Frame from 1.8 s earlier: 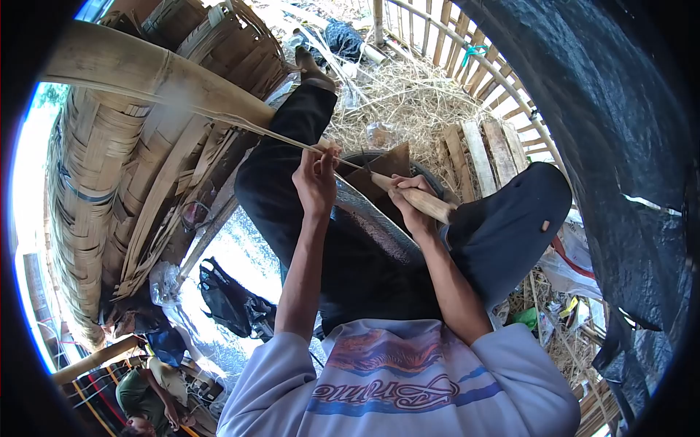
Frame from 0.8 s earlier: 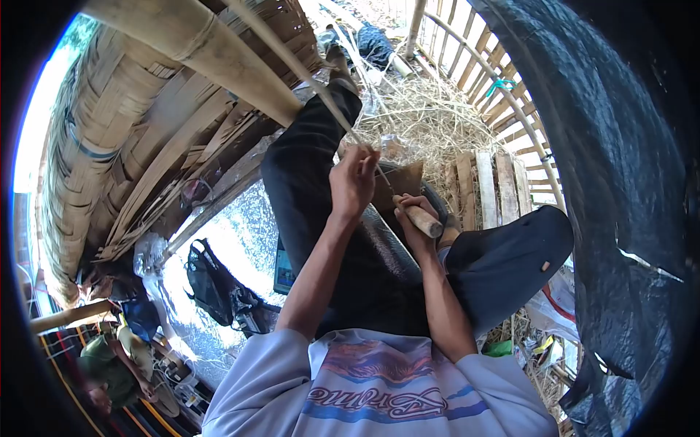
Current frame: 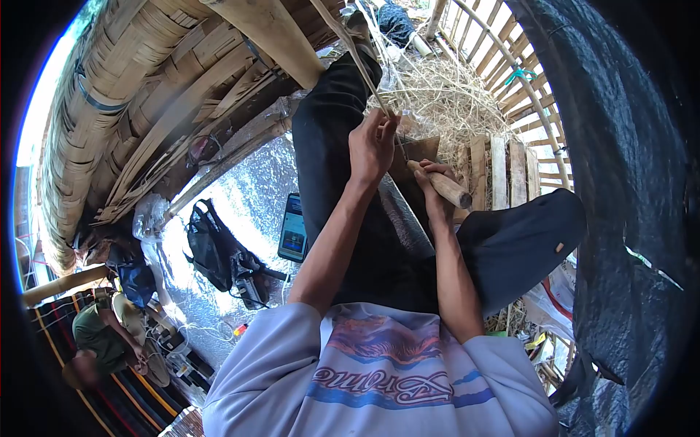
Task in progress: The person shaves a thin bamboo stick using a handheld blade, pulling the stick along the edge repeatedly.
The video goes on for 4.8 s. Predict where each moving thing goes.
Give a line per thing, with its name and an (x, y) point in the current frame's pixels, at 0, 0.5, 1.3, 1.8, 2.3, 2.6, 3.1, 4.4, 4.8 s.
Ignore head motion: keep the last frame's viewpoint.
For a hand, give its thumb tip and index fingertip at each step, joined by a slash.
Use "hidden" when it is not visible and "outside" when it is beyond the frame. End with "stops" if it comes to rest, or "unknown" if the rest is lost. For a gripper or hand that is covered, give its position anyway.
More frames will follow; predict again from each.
thin bamboo stick: (359, 61) (357, 67) outside outside (411, 40) (401, 67) (411, 64) (412, 78) (418, 92)
curved knife with wooden handle: (432, 178) (439, 180) (462, 166) (584, 135) (535, 136) (525, 170) (490, 242) (470, 206) (506, 156)
left hand: (396, 118)/(391, 117) (394, 126)/(388, 128) (403, 120)/(402, 113) (418, 7)/(426, 1) (413, 96)/(416, 82) (406, 182)/(417, 165) (406, 162)/(416, 172) (395, 162)/(401, 174) (394, 173)/(399, 186)
right hand: (419, 172)/(426, 169) (434, 173)/(439, 173) (453, 161)/(463, 158) (586, 192)/(602, 185) (535, 185)/(551, 192) (533, 231)/(556, 235) (468, 330)/(492, 337) (452, 303)/(470, 297) (472, 215)/(487, 208)

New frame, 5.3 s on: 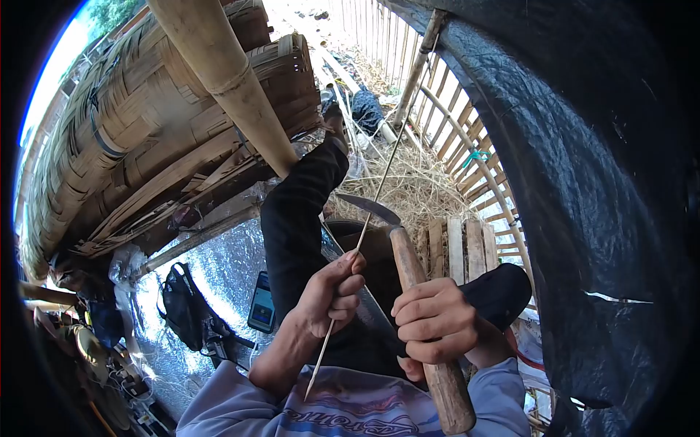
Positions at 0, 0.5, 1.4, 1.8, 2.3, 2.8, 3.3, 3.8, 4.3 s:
thin bamboo stick: (377, 194) (376, 193) (372, 192) (391, 194) (395, 189) (402, 199) (388, 179) (403, 197) (400, 210)
curved knife with wooden handle: (415, 281) (419, 279) (405, 279) (412, 262) (423, 245) (441, 223) (424, 214) (426, 210) (419, 221)
left hand: (353, 257)/(355, 273) (354, 257)/(356, 274) (347, 256)/(346, 271) (356, 267)/(353, 281) (356, 266)/(353, 283) (361, 273)/(356, 289) (357, 241)/(357, 257) (354, 269)/(351, 283) (348, 288)/(345, 303)
right hand: (403, 351)/(416, 346) (403, 350)/(418, 341) (393, 348)/(406, 341) (400, 319)/(411, 314) (407, 292)/(417, 289) (422, 242)/(431, 240) (402, 207)/(407, 205) (409, 194)/(410, 188) (398, 209)/(401, 209)

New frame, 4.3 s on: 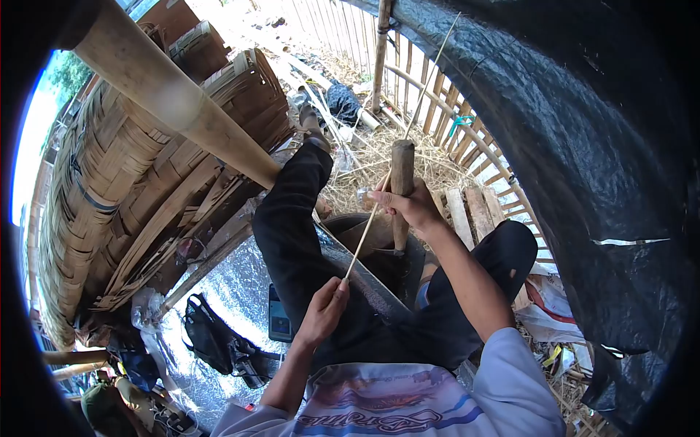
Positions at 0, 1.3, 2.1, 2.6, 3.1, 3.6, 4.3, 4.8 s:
thin bamboo stick: (381, 196) (347, 189) (340, 195) (337, 198) (352, 196) (362, 220) (370, 208) (371, 208)
curved knife with wooden handle: (401, 202) (385, 269) (371, 279) (369, 276) (378, 272) (394, 227) (393, 244) (407, 228)
left hand: (346, 283)/(348, 298) (340, 235)/(345, 242) (335, 239)/(340, 247) (332, 239)/(337, 246) (343, 240)/(347, 249) (348, 249)/(353, 258) (354, 254)/(358, 262) (352, 261)/(356, 271)
right hand: (376, 195)/(381, 194) (386, 327)/(395, 313) (366, 342)/(372, 330) (366, 346)/(372, 329) (366, 338)/(373, 321) (375, 280)/(379, 264) (378, 308)/(389, 295) (398, 279)/(411, 266)

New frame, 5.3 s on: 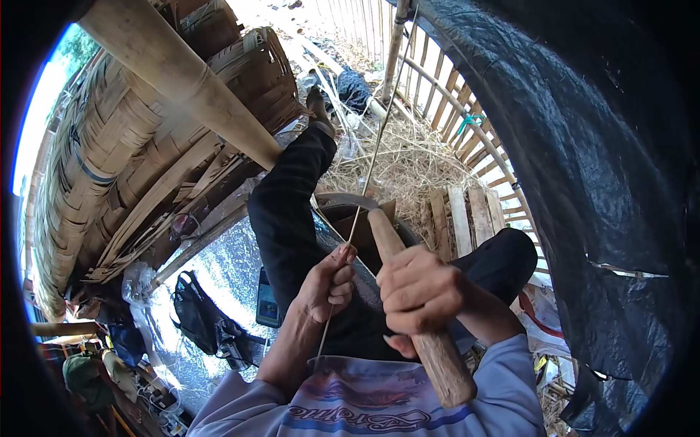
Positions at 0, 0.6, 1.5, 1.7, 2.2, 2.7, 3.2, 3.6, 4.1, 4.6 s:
curved knife with wooden handle: (396, 256) (414, 226) (410, 247) (411, 225) (408, 224) (397, 242) (421, 217) (429, 230) (417, 223) (420, 233)
right hand: (387, 323)/(400, 308) (402, 281)/(409, 270) (417, 317)/(420, 302) (409, 272)/(413, 260) (398, 285)/(404, 275) (391, 302)/(400, 293) (409, 272)/(419, 261) (444, 292)/(448, 272) (423, 281)/(426, 265) (436, 300)/(439, 276)

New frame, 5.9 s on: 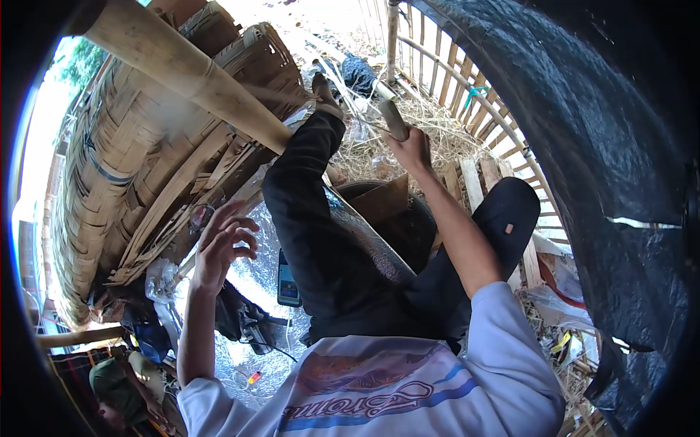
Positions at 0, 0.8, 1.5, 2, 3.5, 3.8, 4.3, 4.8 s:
thin bamboo stick: (268, 95) (166, 143) (179, 118) (212, 90) (195, 101) (191, 98) (198, 95) (195, 103)
curved knife with wooden handle: (396, 126) (417, 160) (445, 165) (408, 165) (384, 179) (390, 175) (397, 178) (387, 178)
left hand: (230, 227)/(241, 201) (145, 124)/(168, 136) (123, 113)/(166, 101) (201, 93)/(240, 109) (216, 119)/(251, 122) (221, 117)/(254, 117) (215, 112)/(253, 124) (213, 115)/(245, 120)
right hand: (386, 137)/(393, 133) (405, 116)/(411, 118) (473, 118)/(479, 120) (464, 134)/(486, 130) (455, 147)/(486, 147) (444, 140)/(487, 137) (509, 183)/(532, 169) (491, 175)/(511, 159)

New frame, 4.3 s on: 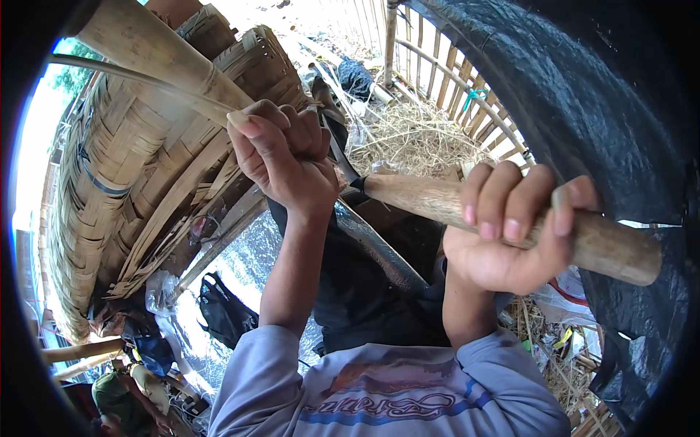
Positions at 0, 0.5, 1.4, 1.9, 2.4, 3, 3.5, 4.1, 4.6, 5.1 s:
thin bamboo stick: (213, 104) (210, 113) (213, 109) (233, 85) (218, 116) (231, 85) (226, 93) (221, 125) (240, 98) (250, 93)
curved knife with wooden handle: (451, 204) (442, 205) (448, 214) (471, 214) (445, 189) (456, 218) (425, 225) (446, 228) (466, 211) (444, 211)
left hand: (236, 125)/(277, 138) (232, 127)/(268, 134) (240, 131)/(272, 141) (252, 108)/(291, 99) (225, 138)/(272, 133) (246, 103)/(285, 101) (241, 115)/(279, 108) (242, 137)/(270, 130) (260, 123)/(297, 111) (267, 118)/(305, 109)
right hand: (559, 213)/(576, 199) (548, 208)/(556, 187) (548, 223)/(556, 214) (582, 243)/(586, 215) (503, 172)/(527, 162) (592, 289)/(585, 235) (487, 251)/(507, 226) (485, 233)/(512, 224) (565, 239)/(567, 218) (521, 252)/(537, 228)

